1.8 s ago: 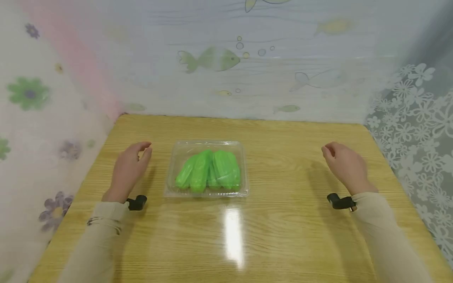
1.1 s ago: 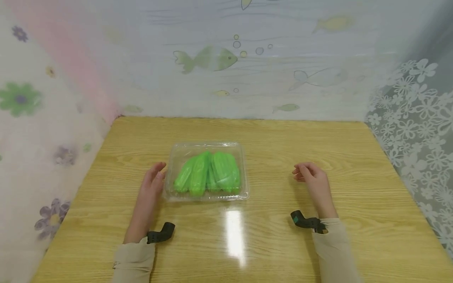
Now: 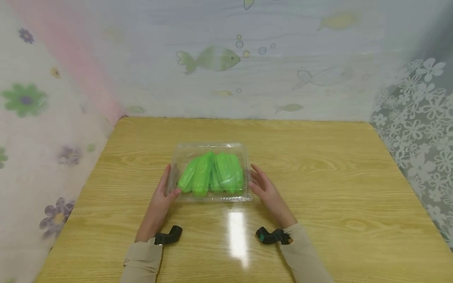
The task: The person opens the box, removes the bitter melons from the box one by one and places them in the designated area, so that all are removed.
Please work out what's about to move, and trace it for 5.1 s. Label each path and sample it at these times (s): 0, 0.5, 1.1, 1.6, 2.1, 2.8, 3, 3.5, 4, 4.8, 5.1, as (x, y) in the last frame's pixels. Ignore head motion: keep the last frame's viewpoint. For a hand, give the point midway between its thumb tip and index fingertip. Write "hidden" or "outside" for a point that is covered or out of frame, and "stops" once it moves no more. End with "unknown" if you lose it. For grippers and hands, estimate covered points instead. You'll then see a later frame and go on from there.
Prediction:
right hand: (248, 174) (246, 183) (244, 183) (243, 184) (242, 182) (241, 187) stops

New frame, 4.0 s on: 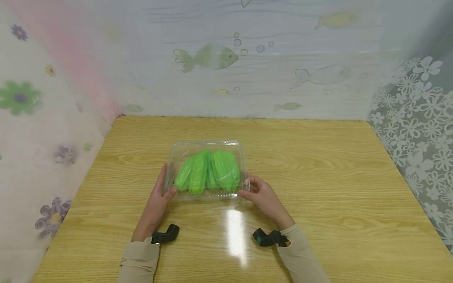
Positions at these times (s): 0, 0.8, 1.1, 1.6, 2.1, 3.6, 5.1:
right hand: (239, 191) (239, 188) (239, 189) (239, 189) (243, 183) (233, 168) (232, 169)

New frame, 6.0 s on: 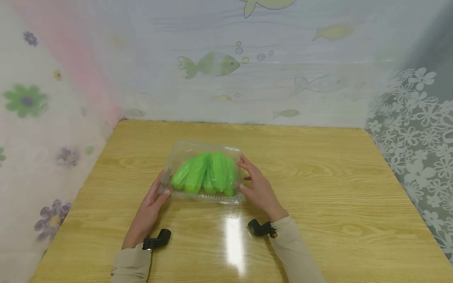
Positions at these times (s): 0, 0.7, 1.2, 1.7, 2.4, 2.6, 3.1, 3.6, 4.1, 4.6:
clear plastic clamshell box: (203, 173) (204, 173) (205, 174) (204, 175) (204, 184) (205, 186) (205, 189) (207, 189) (207, 185) (208, 181)
left hand: (164, 181) (162, 182) (160, 183) (160, 184) (162, 190) (162, 190) (165, 189) stops
right hand: (234, 173) (235, 173) (236, 173) (235, 174) (236, 177) (239, 175) (244, 168) (247, 167) (247, 157) (246, 150)

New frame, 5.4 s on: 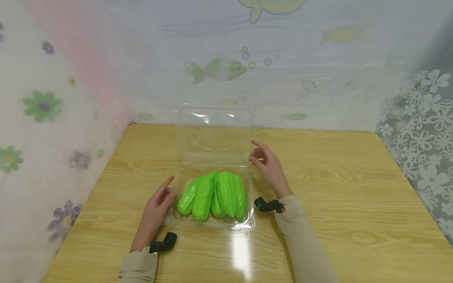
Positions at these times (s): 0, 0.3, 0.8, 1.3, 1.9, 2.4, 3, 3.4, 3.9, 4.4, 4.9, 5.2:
right hand: (249, 149) (251, 150) (250, 153) (251, 155) (249, 156) (251, 155) (262, 157) (259, 159) (245, 165) (231, 174) (222, 176) (218, 176)

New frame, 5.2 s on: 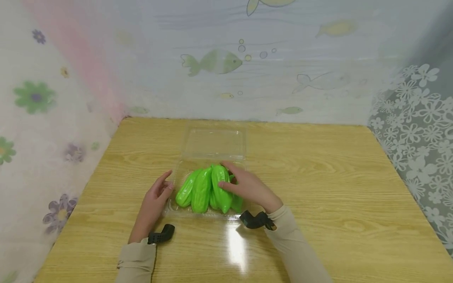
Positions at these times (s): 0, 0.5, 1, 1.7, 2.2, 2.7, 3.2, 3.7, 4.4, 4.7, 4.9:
green bitter melon: (222, 188) (220, 190) (228, 183) (243, 174) (258, 168) (269, 169) (283, 169) (305, 169) (326, 171) stops
right hand: (217, 172) (214, 174) (221, 167) (238, 158) (254, 154) (267, 156) (282, 156) (306, 156) (331, 158) stops

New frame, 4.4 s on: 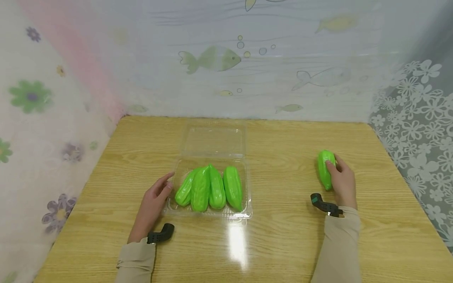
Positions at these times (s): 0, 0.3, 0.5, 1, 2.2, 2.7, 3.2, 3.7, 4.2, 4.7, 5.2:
right hand: (331, 156) (332, 157) (331, 157) (335, 156) (315, 140) (269, 142) (234, 155) (216, 176) (208, 179) (201, 175) (193, 185)

